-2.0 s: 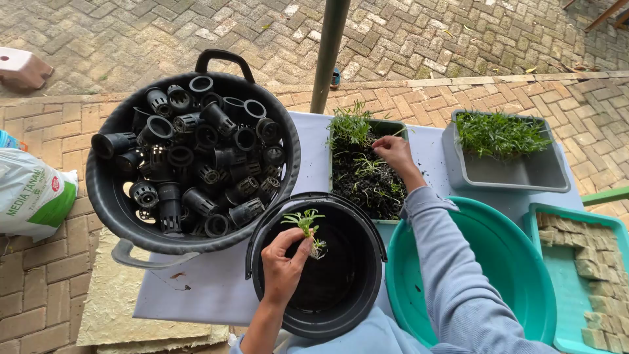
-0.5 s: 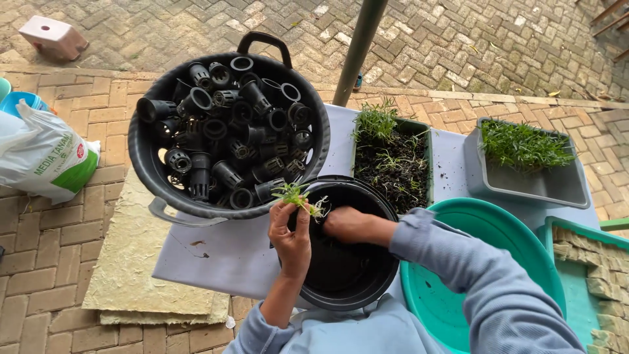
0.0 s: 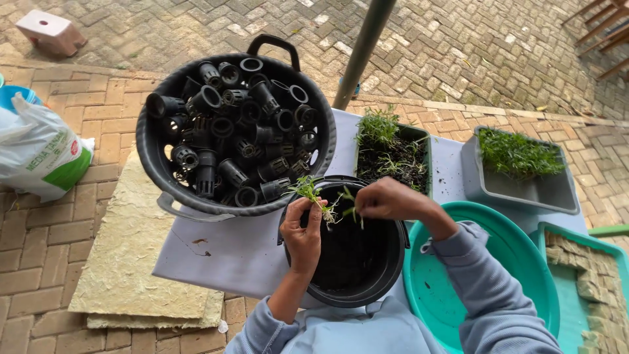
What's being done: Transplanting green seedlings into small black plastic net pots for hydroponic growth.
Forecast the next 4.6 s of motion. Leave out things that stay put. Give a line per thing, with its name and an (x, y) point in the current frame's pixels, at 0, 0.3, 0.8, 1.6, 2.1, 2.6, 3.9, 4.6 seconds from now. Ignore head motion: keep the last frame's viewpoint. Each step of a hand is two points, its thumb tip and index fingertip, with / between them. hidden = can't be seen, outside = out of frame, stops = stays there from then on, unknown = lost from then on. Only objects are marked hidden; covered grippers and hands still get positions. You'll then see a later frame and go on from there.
bunch of green seedlings: (312, 194) (339, 198) (357, 208) (476, 234) (459, 236) (495, 255) (468, 244) (458, 232)
tan rockwool cube: hidden hidden hidden hidden hidden hidden (555, 260) (509, 244)
left hand: (318, 204)/(319, 200) (341, 211)/(339, 207) (356, 219)/(352, 214) (435, 284)/(447, 273) (419, 281)/(436, 253) (491, 271)/(486, 268) (470, 257)/(467, 255) (461, 246)/(455, 242)
right hand: (362, 218)/(359, 215) (350, 211)/(349, 202) (353, 222)/(355, 210) (465, 237)/(467, 237) (453, 247)/(457, 244) (495, 272)/(493, 262) (541, 259)/(553, 257) (515, 249)/(506, 238)

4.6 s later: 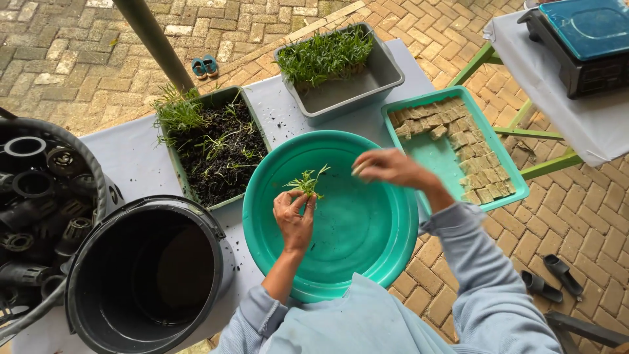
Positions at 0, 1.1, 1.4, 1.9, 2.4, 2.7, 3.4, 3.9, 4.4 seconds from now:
tan rockwool cube: (359, 170) (334, 189) (332, 191) (328, 192) (338, 191) (336, 189) (331, 193) (331, 196) (324, 199)
right hand: (363, 172)/(356, 164) (336, 194)/(332, 188) (345, 197)/(336, 184) (330, 196)/(321, 189) (337, 199)/(335, 188) (329, 202)/(323, 191) (328, 195)/(321, 191) (321, 204)/(325, 188) (326, 198)/(323, 191)

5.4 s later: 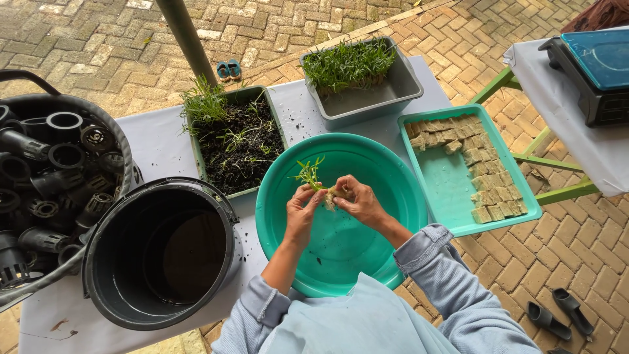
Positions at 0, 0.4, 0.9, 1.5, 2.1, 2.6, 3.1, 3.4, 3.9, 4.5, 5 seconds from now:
bunch of green seedlings: (312, 178) (309, 178) (310, 181) (314, 181) (342, 174) (347, 178) (391, 85) (412, 68) (398, 68) (394, 71) (383, 62)
tan rockwool cube: (334, 195) (332, 196) (328, 196) (326, 198) (336, 193) (340, 196) (368, 94) hidden hidden hidden hidden
left hand: (323, 194)/(326, 190) (321, 192)/(324, 191) (323, 193)/(325, 191) (324, 194)/(327, 192) (336, 204)/(333, 197) (337, 208)/(335, 200) (306, 220)/(306, 211) (310, 227)/(308, 220) (311, 247)/(311, 246) (312, 241)/(307, 243) (306, 238)/(305, 237)
right hand: (335, 199)/(337, 188) (334, 201)/(337, 185) (333, 202)/(335, 191) (330, 206)/(329, 191) (340, 199)/(334, 184) (338, 209)/(336, 196) (368, 99)/(366, 94) (398, 75)/(405, 77) (395, 80)/(402, 78) (394, 88)/(396, 86) (377, 87)/(387, 69)

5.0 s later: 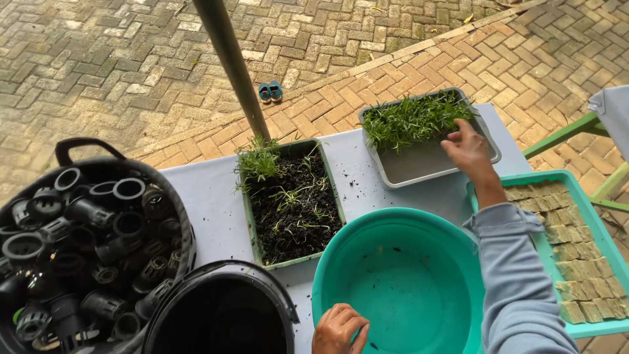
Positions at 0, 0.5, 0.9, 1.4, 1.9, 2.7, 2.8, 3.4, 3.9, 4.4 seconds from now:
small bunch of green seedlings: hidden hidden hidden hidden (308, 198) (301, 209) (303, 211) (225, 309) (216, 312) (207, 315)
left hand: (365, 326)/(364, 325) outside outside outside/(235, 353) outside/(234, 353) outside outside outside/(283, 351) outside/(285, 345) outside/(240, 351)
right hand: (444, 143)/(457, 122) (301, 191)/(297, 187) (291, 181)/(295, 174) (302, 161)/(304, 159) (311, 196)/(311, 193) (304, 207)/(306, 204) (305, 207)/(305, 203) (226, 307)/(223, 299) (271, 291)/(266, 289) (212, 330)/(205, 320)

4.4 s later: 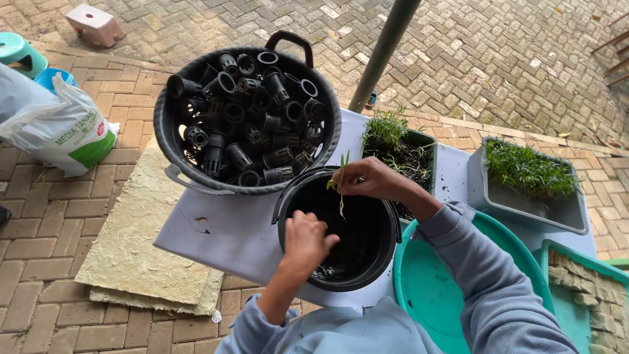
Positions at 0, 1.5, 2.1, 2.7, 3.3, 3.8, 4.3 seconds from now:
small bunch of green seedlings: (341, 181) (328, 194) (314, 192) (335, 190) (332, 192) (336, 192) (338, 193)
left hand: (337, 241)/(323, 231) (330, 208)/(326, 199) (317, 199)/(314, 197) (335, 206)/(329, 201) stops
right hand: (340, 193)/(335, 185) (370, 151)/(373, 143) (323, 236)/(319, 230) (336, 197)/(332, 186) (400, 132)/(398, 126) (392, 141)/(396, 139) (404, 132)/(406, 133)

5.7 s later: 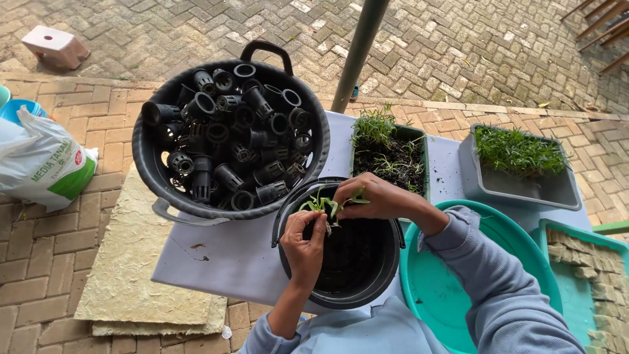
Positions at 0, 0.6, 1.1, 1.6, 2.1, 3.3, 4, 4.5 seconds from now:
left hand: (324, 215)/(320, 213) (330, 220)/(329, 214) (329, 219)/(325, 217) (330, 214)/(327, 213) (329, 215)/(328, 212) (319, 214)/(314, 213) (335, 219)/(337, 213) (336, 221)/(335, 215)
right hand: (339, 219)/(335, 208) (333, 212)/(330, 205) (345, 205)/(337, 193) (375, 146)/(379, 141) (391, 134)/(393, 134) (334, 232)/(333, 228) (350, 211)/(346, 209) (339, 207)/(332, 200)

